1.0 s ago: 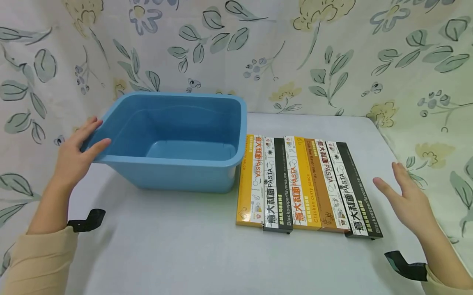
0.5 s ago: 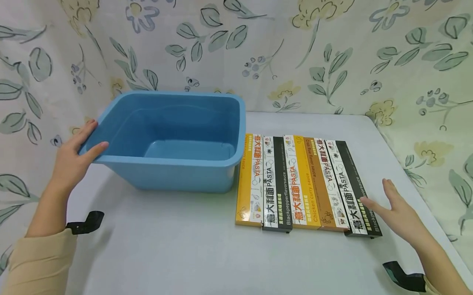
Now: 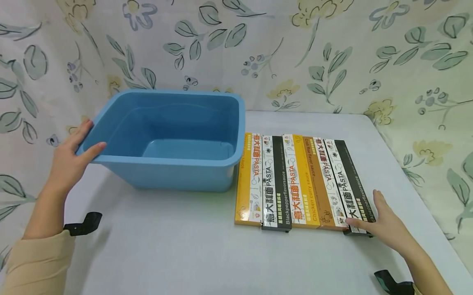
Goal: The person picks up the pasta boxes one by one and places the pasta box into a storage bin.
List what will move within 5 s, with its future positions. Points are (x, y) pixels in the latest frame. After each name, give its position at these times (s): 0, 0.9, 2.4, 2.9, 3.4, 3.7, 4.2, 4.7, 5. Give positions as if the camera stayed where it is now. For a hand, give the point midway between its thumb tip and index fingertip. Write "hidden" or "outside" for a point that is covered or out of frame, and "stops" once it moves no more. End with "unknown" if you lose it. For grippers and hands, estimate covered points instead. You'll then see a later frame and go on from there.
black and white pasta box: (350, 186) (349, 183) (360, 179) (357, 170) (348, 166) (344, 164) (337, 157) (328, 152) (317, 151)
right hand: (365, 202) (358, 214) (377, 207) (378, 199) (371, 197) (369, 194) (368, 186) (362, 178) (354, 176)

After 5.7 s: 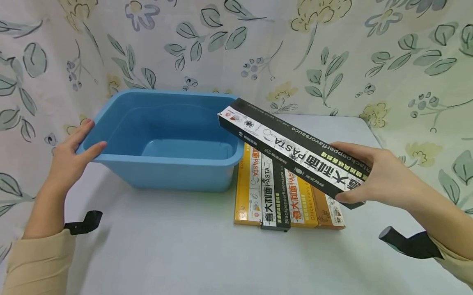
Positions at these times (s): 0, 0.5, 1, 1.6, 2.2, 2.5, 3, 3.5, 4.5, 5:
black and white pasta box: (294, 151) (282, 151) (268, 152) (255, 149) (244, 145) (235, 139) (212, 134) (211, 134) (200, 132) (197, 135)
right hand: (334, 171) (324, 169) (309, 166) (296, 160) (281, 151) (268, 144) (245, 135) (241, 134) (219, 129) (213, 131)

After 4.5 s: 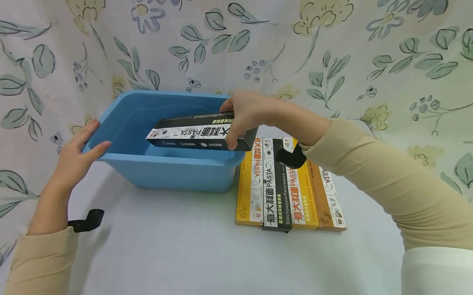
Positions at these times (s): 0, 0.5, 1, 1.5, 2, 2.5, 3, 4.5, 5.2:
black and white pasta box: (203, 132) (200, 135) (196, 139) (193, 142) (189, 146) (182, 147) (174, 147) (192, 157) (192, 157)
right hand: (222, 129) (216, 132) (205, 132) (200, 134) (194, 137) (183, 144) (181, 144) (199, 146) (202, 147)

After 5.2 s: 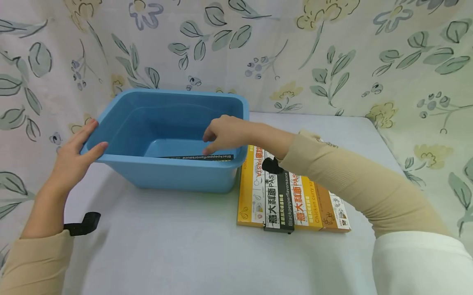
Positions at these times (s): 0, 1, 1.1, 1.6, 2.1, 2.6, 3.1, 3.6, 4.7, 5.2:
right hand: (202, 147) (203, 128) (206, 128) (220, 136) (237, 138) (249, 142) (264, 149) (285, 158) (328, 182) (334, 201)

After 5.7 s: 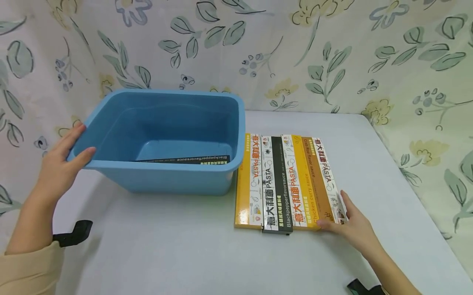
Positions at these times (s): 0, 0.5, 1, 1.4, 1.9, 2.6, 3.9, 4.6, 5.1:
brown and white pasta box: (322, 181) (322, 180) (325, 180) (322, 176) (327, 177) (333, 175) (343, 153) (341, 148) (337, 143)
right hand: (332, 207) (329, 212) (336, 213) (329, 210) (336, 206) (348, 198) (366, 179) (367, 174) (364, 168)

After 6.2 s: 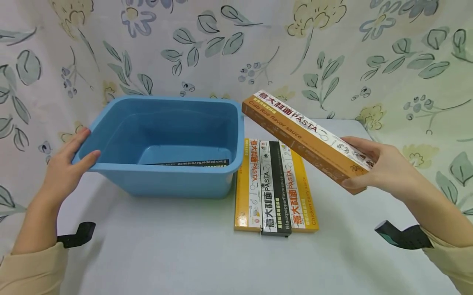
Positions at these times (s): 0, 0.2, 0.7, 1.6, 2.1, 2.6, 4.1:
brown and white pasta box: (308, 139) (303, 138) (280, 133) (258, 135) (244, 136) (229, 137) (217, 126)
right hand: (340, 160) (337, 157) (319, 151) (296, 144) (281, 140) (264, 138) (232, 124)

